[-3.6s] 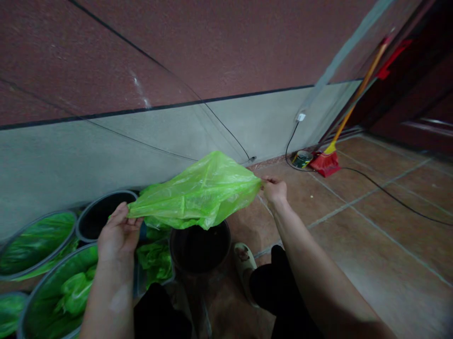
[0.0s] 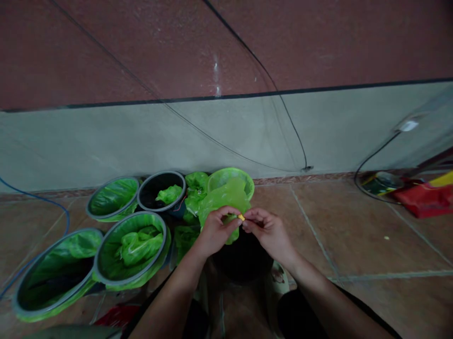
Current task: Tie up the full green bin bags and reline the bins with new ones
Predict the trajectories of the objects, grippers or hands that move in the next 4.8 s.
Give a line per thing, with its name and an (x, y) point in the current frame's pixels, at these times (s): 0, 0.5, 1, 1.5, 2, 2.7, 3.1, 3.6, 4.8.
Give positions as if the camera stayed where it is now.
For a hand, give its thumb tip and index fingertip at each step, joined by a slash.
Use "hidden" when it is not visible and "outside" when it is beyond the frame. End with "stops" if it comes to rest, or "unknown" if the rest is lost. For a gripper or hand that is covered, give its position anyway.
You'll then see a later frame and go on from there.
small yellow scrap: (241, 218) (240, 218) (241, 217) (241, 218) (244, 218) (243, 217) (242, 217) (241, 214) (245, 227)
right hand: (240, 224)/(243, 220) (241, 220)/(244, 215) (243, 221)/(245, 214) (243, 219)/(243, 217) (244, 218)/(247, 218) (245, 220)/(240, 221) (247, 215)/(248, 219) (244, 221)/(242, 215) (252, 225)/(249, 224)

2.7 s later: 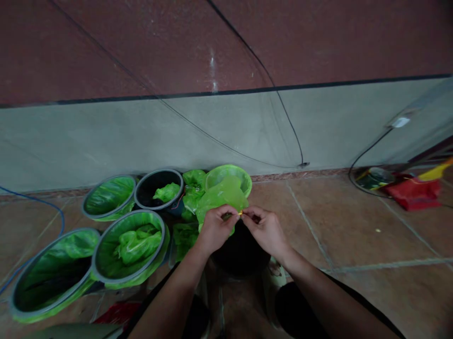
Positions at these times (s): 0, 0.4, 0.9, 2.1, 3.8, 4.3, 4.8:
green plastic bin bag: (222, 199) (223, 196) (223, 197) (223, 201) (293, 200) hidden (392, 331)
small yellow scrap: (241, 213) (240, 212) (239, 210) (243, 223) (233, 234) stops
left hand: (239, 216)/(239, 219) (242, 214)/(239, 215) (242, 209)/(240, 215) (239, 217)/(241, 222) (194, 174)/(187, 172) (255, 239)/(232, 266) (207, 308)/(189, 304)
right hand: (243, 215)/(238, 216) (245, 210)/(246, 215) (242, 216)/(240, 210) (250, 220)/(247, 219) outside/(439, 130) unknown

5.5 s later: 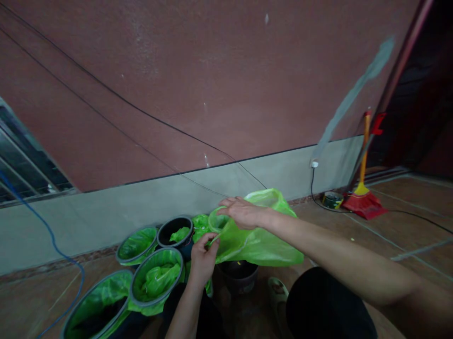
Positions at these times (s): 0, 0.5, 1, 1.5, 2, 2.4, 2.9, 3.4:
green plastic bin bag: (260, 235) (271, 218) (250, 228) (255, 233) (256, 221) (252, 225) stops
left hand: (218, 239)/(220, 240) (208, 238)/(208, 234) (200, 239)/(202, 234) (198, 237)/(199, 231) (215, 230)/(216, 224) (209, 230)/(211, 226) (207, 245)/(209, 238) (202, 241)/(200, 228)
right hand: (235, 219)/(217, 216) (227, 214)/(224, 218) (265, 196)/(259, 197) (325, 226)/(318, 226) (263, 204)/(258, 178) (287, 196)/(288, 188) (296, 188)/(292, 185) (317, 236)/(308, 232)

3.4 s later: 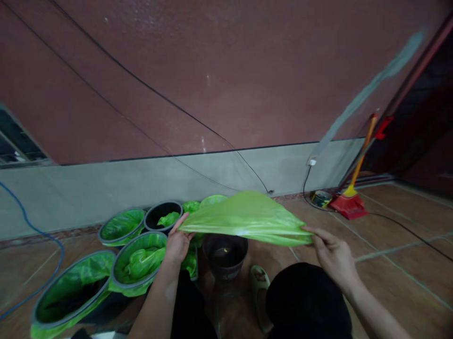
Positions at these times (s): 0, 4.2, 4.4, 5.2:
green plastic bin bag: (246, 218) (223, 243) (227, 248) (225, 240)
left hand: (191, 229)/(190, 216) (198, 231)/(200, 231) (205, 234)/(207, 235) (221, 225)/(221, 222)

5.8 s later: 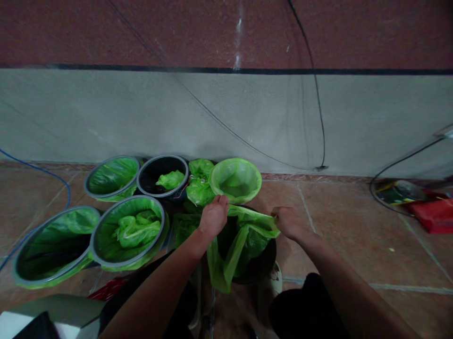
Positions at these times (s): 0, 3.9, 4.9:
left hand: (226, 206)/(226, 205) (224, 213)/(223, 216) (217, 212)/(220, 212)
right hand: (276, 221)/(271, 222) (262, 220)/(263, 209) (274, 229)/(272, 215)

